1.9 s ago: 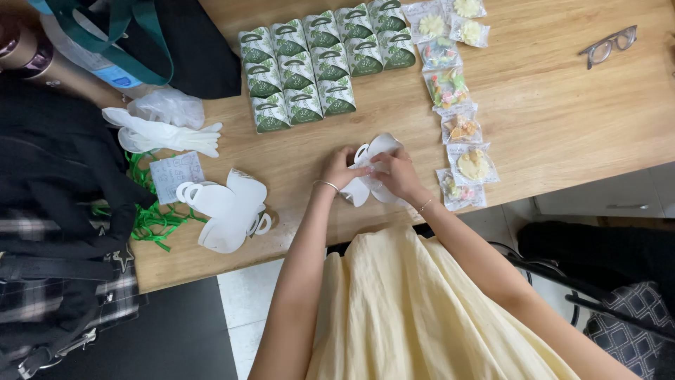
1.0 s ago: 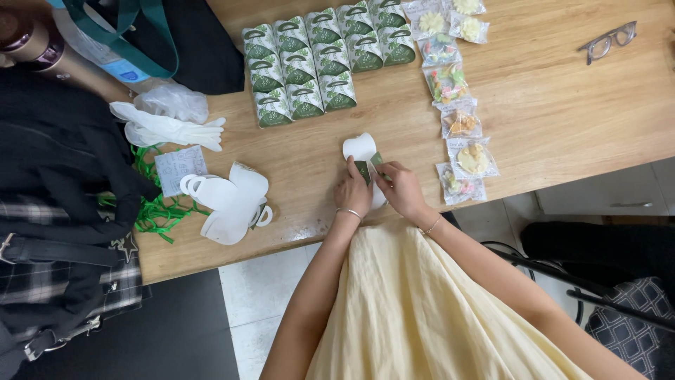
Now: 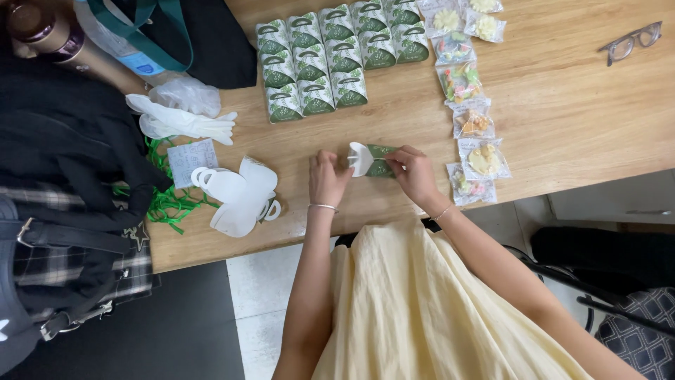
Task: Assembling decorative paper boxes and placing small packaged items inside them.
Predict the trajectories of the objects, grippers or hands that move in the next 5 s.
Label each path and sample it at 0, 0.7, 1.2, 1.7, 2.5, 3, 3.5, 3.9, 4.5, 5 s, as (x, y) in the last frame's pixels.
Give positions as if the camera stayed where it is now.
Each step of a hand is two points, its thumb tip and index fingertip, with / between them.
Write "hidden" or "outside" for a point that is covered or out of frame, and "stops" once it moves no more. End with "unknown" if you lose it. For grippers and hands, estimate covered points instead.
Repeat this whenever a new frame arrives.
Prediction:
green and white paper gift box: (374, 160) (379, 162) (380, 162) (380, 163) (381, 163) (379, 163) (378, 167) (378, 165) (389, 143) (382, 76)
left hand: (351, 168)/(332, 156) (379, 163)/(373, 155) (377, 160)/(374, 159) (374, 165)/(373, 160) (376, 164)/(374, 162) (374, 163)/(375, 161) (370, 164)/(370, 159) (370, 168)/(363, 150) (369, 182)/(366, 172) (368, 177)/(367, 172)
right hand: (393, 162)/(387, 156) (386, 161)/(383, 155) (388, 159)/(386, 152) (386, 164)/(385, 157) (396, 160)/(397, 147) (383, 167)/(383, 157) (384, 168)/(386, 160) (380, 168)/(381, 157) (394, 142)/(391, 137) (385, 71)/(384, 65)

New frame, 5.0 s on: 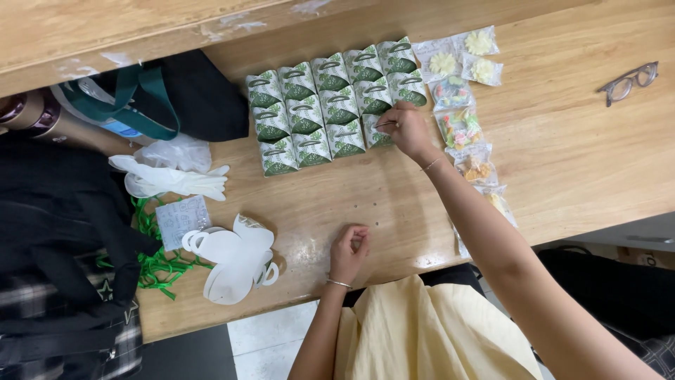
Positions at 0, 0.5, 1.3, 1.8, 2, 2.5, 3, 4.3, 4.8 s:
green and white paper gift box: (236, 256) (236, 256) (228, 258) (227, 260) (224, 258) (274, 236) (386, 208) (402, 195) (401, 196)
clear packet with pale yellow flower: (482, 70) (482, 70) (482, 70) (482, 70) (482, 70) (482, 70) (482, 70) (482, 70) (498, 70)
left hand: (368, 235)/(367, 230) (367, 237)/(366, 229) (258, 280)/(245, 268) (256, 277)/(255, 265) (245, 279)/(244, 259) (297, 273)/(303, 244) (401, 243)/(408, 231) (427, 247)/(427, 205) (422, 254)/(426, 207)
right hand: (381, 128)/(379, 123) (382, 132)/(378, 113) (412, 233)/(405, 230) (405, 245)/(398, 242) (400, 250)/(394, 247) (406, 249)/(398, 246) (449, 215)/(443, 208) (487, 94)/(502, 90) (483, 92)/(508, 70)

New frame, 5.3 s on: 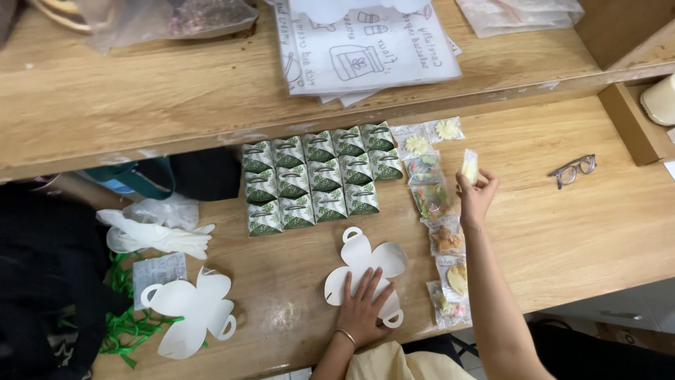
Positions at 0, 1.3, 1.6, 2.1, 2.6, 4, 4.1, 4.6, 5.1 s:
green and white paper gift box: (367, 272) (363, 287) (364, 289) (362, 294) (366, 292) (338, 302) (335, 302) (354, 301) (356, 298)
clear packet with pale yellow flower: (470, 167) (356, 283) (355, 289) (359, 300) (364, 298) hidden hidden hidden hidden
left hand: (392, 329)/(392, 284) (335, 301)/(327, 294) (334, 340)/(332, 337) (355, 295)/(332, 262) (357, 300)/(339, 276) (317, 307)/(294, 288) (319, 306)/(302, 284) (345, 309)/(341, 286) (350, 312)/(346, 289)
right hand: (458, 176)/(480, 170) (360, 278)/(371, 274) (360, 287)/(368, 276) (362, 294)/(365, 280) (395, 296)/(408, 280) (358, 297)/(355, 292) (352, 299)/(349, 294) (354, 299)/(352, 293) (357, 299)/(354, 292)

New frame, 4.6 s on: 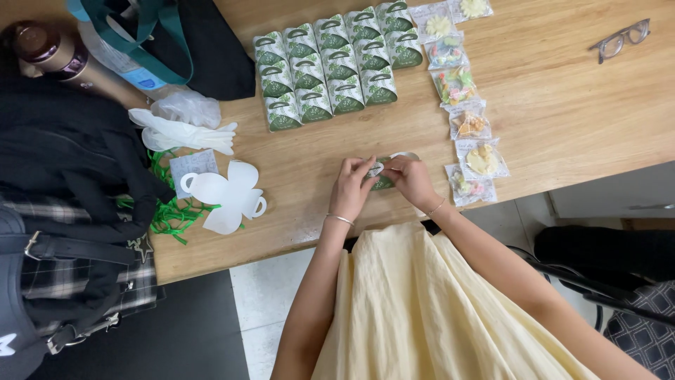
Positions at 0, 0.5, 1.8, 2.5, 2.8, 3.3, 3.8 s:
green and white paper gift box: (385, 172) (386, 171) (385, 169) (382, 173) (383, 175) (371, 179) (374, 178)
left hand: (376, 179)/(374, 156) (380, 182)/(378, 160) (376, 176)/(372, 171) (382, 177)/(379, 173) (378, 177)/(376, 170) (381, 190)/(371, 163) (376, 202)/(354, 163)
right hand: (384, 172)/(383, 166) (386, 173)/(384, 166) (396, 170)/(395, 158) (390, 176)/(383, 166) (384, 179)/(385, 170) (376, 186)/(374, 181) (383, 177)/(378, 172)

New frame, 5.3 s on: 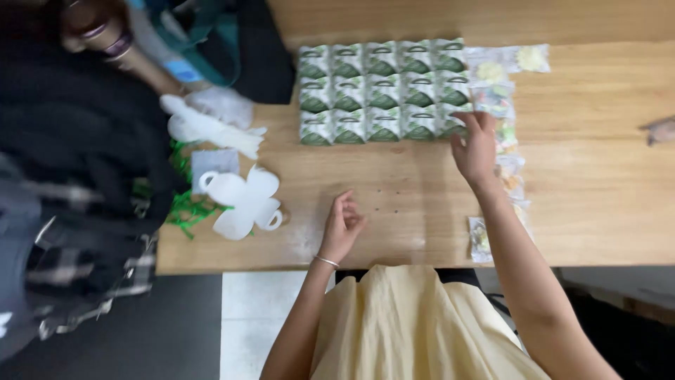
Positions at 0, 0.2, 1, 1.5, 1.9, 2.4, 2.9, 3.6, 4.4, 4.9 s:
green and white paper gift box: (245, 199) (245, 199) (283, 192) (405, 205) (405, 201) (405, 192) (408, 201) (406, 207) (423, 216) (438, 203)
clear packet with pale yellow flower: (529, 58) (529, 58) (529, 58) (529, 58) (529, 58) (529, 58) hidden hidden (459, 208) (452, 229)
left hand: (366, 221)/(351, 194) (292, 219)/(275, 195) (291, 215)/(290, 212) (429, 243)/(423, 230) (425, 237)/(416, 222) (424, 221)/(417, 207) (431, 227)/(420, 214) (427, 238)/(418, 223) (437, 200)/(430, 182) (455, 247)/(445, 211)
right hand: (456, 135)/(456, 114) (428, 187)/(422, 177) (403, 237)/(395, 234) (444, 223)/(443, 217) (467, 209)/(463, 207) (520, 97)/(533, 92) (500, 94)/(522, 83) (535, 102)/(540, 96) (466, 213)/(467, 207) (460, 233)/(468, 212)

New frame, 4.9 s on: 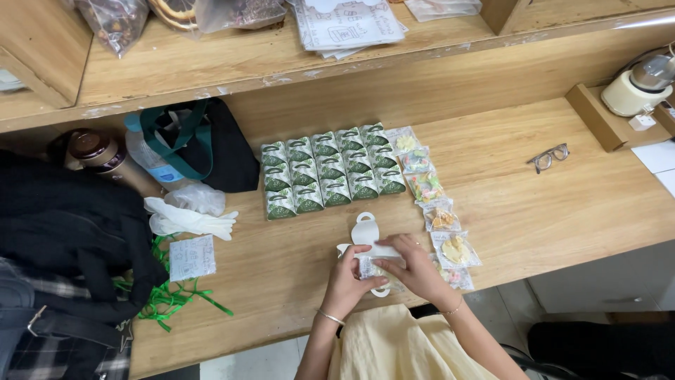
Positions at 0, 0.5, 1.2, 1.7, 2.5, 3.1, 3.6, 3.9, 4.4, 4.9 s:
green and white paper gift box: (366, 245) (361, 250) (362, 248) (360, 248) (368, 256) (355, 255) (351, 250) stops
clear packet with pale yellow flower: (376, 263) (389, 244) (370, 246) (361, 249) (365, 258) (356, 255) hidden hidden hidden hidden
left hand: (384, 279)/(369, 249) (370, 260)/(357, 244) (366, 263)/(328, 239) (357, 255)/(320, 242) (355, 256)/(348, 241) (345, 259)/(335, 246) (364, 261)/(342, 234) (362, 262)/(342, 238) (334, 249)/(327, 238) (347, 248)/(342, 239)
right hand: (379, 263)/(380, 243) (398, 226)/(399, 223) (379, 230)/(385, 231) (373, 246)/(378, 224) (379, 270)/(382, 251) (377, 253)/(383, 238) (360, 244)/(363, 237) (365, 244)/(364, 234) (355, 239)/(347, 234) (354, 247)/(350, 233)

